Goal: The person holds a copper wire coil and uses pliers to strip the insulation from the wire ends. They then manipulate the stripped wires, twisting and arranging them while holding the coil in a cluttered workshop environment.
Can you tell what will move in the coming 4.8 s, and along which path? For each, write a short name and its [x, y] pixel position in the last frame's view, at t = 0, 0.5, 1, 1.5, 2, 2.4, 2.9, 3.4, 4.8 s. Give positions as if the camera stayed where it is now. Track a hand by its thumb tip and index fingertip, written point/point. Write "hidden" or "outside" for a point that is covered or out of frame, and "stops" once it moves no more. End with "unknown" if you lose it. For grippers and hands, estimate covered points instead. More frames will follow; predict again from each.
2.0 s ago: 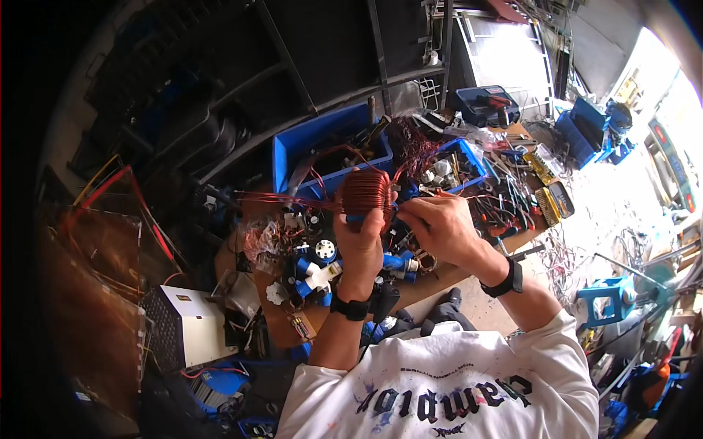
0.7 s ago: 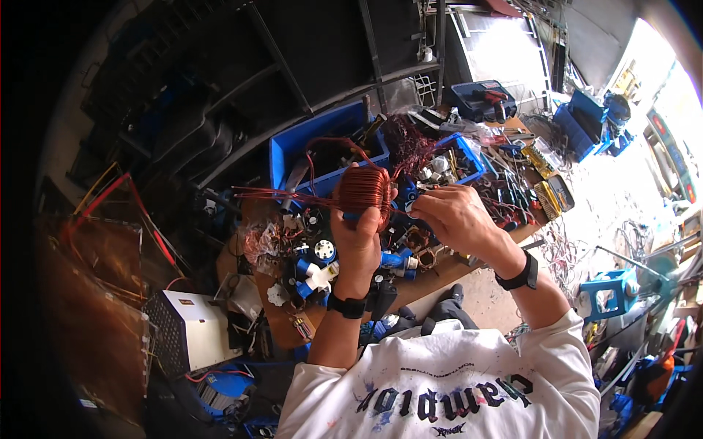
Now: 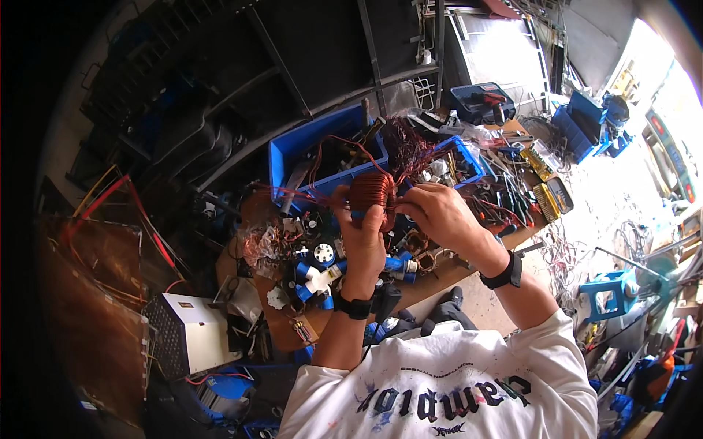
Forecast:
toroidal copper wire coil: [371, 195] [369, 192] [351, 191] [366, 191] [385, 188] [390, 187] [380, 184] [385, 188] [407, 185]
left hand: [376, 205]/[352, 179] [367, 199]/[360, 182] [348, 194]/[351, 173] [370, 196]/[357, 175] [392, 196]/[381, 179] [396, 198]/[383, 182] [379, 187]/[384, 182] [377, 186]/[389, 182] [389, 182]/[403, 175]
right hand: [402, 211]/[411, 206] [400, 208]/[406, 205] [420, 195]/[420, 182] [425, 196]/[426, 190] [410, 195]/[421, 190] [406, 193]/[420, 187] [406, 194]/[425, 187] [406, 199]/[418, 191] [429, 196]/[439, 180]

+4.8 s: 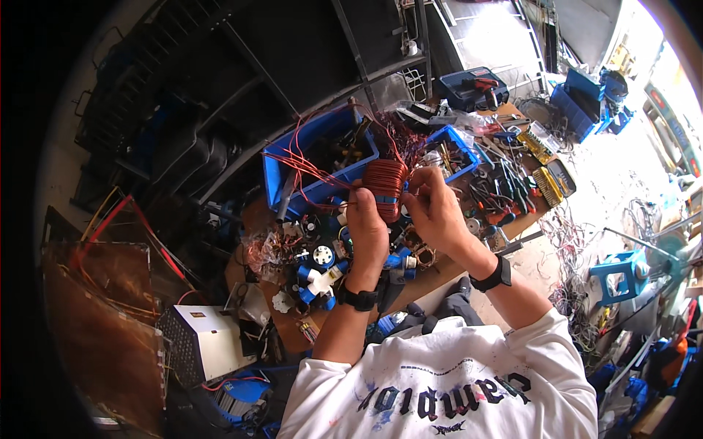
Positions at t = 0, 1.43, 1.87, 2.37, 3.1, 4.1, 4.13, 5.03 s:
toroidal copper wire coil: [383, 188] [367, 199] [378, 200] [380, 209] [368, 210] [357, 225] [358, 225] [364, 230]
left hand: [362, 187]/[380, 177] [376, 210]/[340, 173] [393, 216]/[375, 182] [387, 225]/[357, 182] [386, 227]/[351, 191] [372, 237]/[360, 206] [373, 237]/[361, 206] [380, 245]/[354, 201]
right hand: [408, 196]/[417, 178] [374, 81]/[373, 82] [374, 86]/[373, 82] [394, 81]/[391, 80] [396, 89]/[400, 90] [382, 169]/[371, 163] [382, 175]/[372, 170] [388, 153]/[392, 151]

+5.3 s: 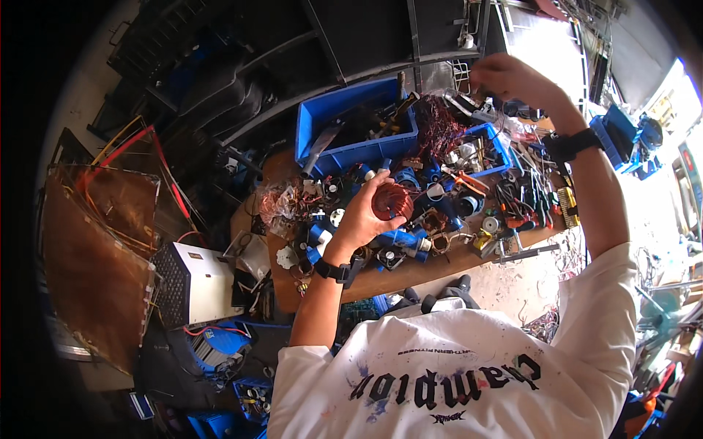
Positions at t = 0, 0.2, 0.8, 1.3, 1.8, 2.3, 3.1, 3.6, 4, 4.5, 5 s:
toroidal copper wire coil: [391, 202] [387, 206] [343, 185] [345, 191] [350, 191] [347, 197] [343, 195] [345, 194] [358, 195] [361, 200] [364, 201]
left hand: [404, 221]/[385, 170] [401, 220]/[365, 164] [309, 185]/[335, 169] [317, 185]/[342, 173] [322, 187]/[348, 170] [320, 197]/[341, 174] [311, 202]/[343, 177] [321, 199]/[328, 163] [315, 192]/[345, 163] [313, 199]/[354, 170] [321, 206]/[359, 175]
right hand: [468, 81]/[470, 90] [485, 67]/[484, 78] [538, 97]/[535, 105] [496, 107]/[497, 105] [418, 176]/[422, 162] [393, 173]/[385, 173] [388, 199]/[390, 201] [419, 187]/[424, 190] [419, 168]/[426, 163] [433, 193]/[430, 187] [419, 214]/[423, 206]

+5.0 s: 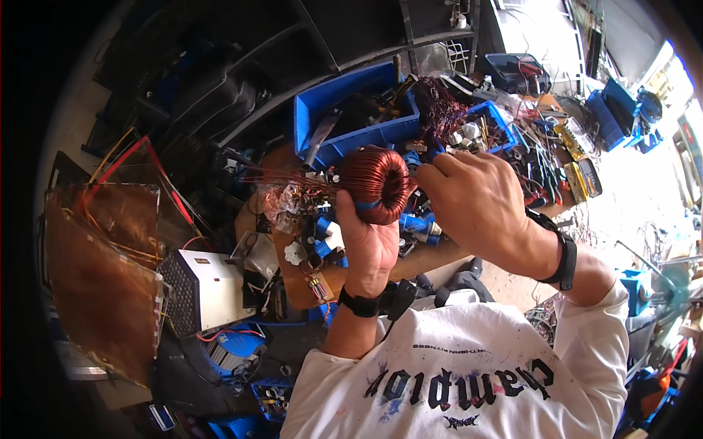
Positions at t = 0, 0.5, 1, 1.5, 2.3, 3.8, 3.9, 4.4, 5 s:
toroidal copper wire coil: [375, 185] [376, 184] [382, 186] [402, 192] [406, 191] [410, 186] [410, 187] [411, 185] [425, 194]
left hand: [328, 194]/[367, 158] [356, 202]/[353, 149] [363, 222]/[345, 147] [404, 221]/[367, 148] [406, 217]/[364, 150] [384, 189]/[395, 164] [387, 191]/[394, 164] [415, 200]/[382, 155] [436, 210]/[394, 150]
right hand: [435, 194]/[439, 185] [424, 190]/[423, 182] [444, 195]/[445, 191] [438, 198]/[440, 194] [449, 198]/[446, 199] [432, 199]/[429, 197] [433, 198]/[430, 196] [437, 199]/[435, 198] [403, 170]/[402, 160]

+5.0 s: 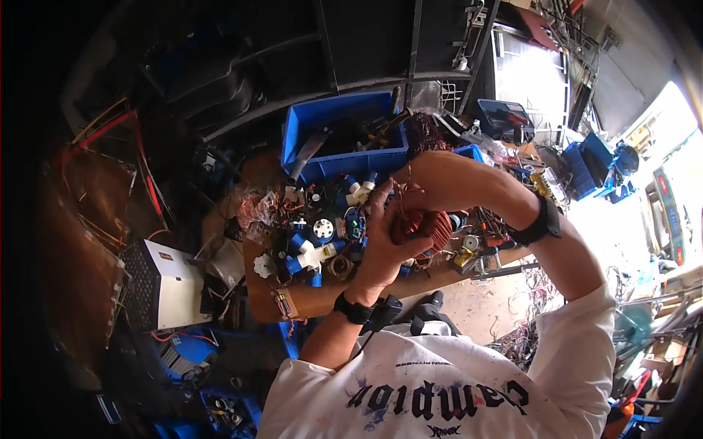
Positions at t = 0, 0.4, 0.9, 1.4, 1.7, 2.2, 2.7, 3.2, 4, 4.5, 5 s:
left hand: [431, 243]/[396, 181] [425, 238]/[387, 182] [420, 238]/[389, 188] [427, 233]/[400, 183] [435, 237]/[409, 189] [423, 240]/[404, 195] [429, 231]/[415, 194] [423, 238]/[414, 199] [408, 226]/[406, 201] [421, 232]/[417, 203] [420, 230]/[419, 206]
right hand: [407, 202]/[404, 193] [400, 199]/[407, 193] [403, 176]/[413, 178] [402, 186]/[417, 181] [416, 217]/[423, 200] [406, 204]/[412, 196] [414, 216]/[423, 202] [410, 214]/[413, 203] [409, 186]/[421, 184] [416, 219]/[425, 205] [411, 209]/[423, 196]

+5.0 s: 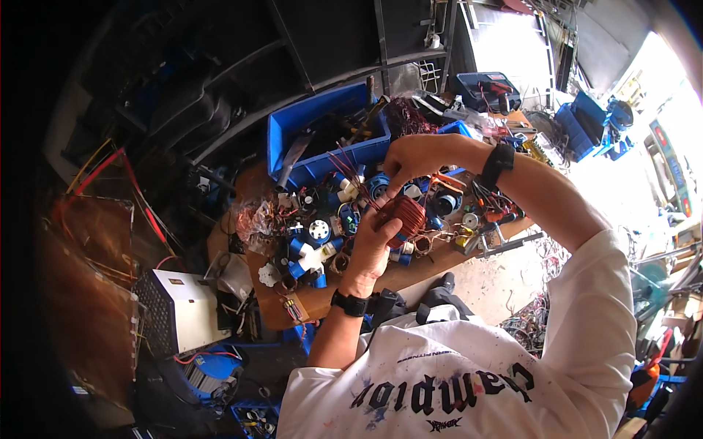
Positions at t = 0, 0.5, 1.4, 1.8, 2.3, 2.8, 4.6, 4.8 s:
toroidal copper wire coil: [401, 217] [406, 220] [404, 221] [402, 217] [402, 217] [404, 215] [404, 191] [408, 182]
left hand: [400, 219]/[400, 194] [405, 220]/[402, 194] [403, 221]/[394, 194] [403, 217]/[393, 192] [386, 209]/[401, 194] [385, 204]/[407, 195] [362, 181]/[403, 165] [366, 174]/[403, 158]
right hand: [390, 199]/[403, 183] [395, 203]/[406, 187] [385, 195]/[402, 181] [383, 187]/[401, 176] [382, 198]/[396, 187] [387, 187]/[398, 177] [472, 169]/[462, 164] [476, 159]/[465, 161]

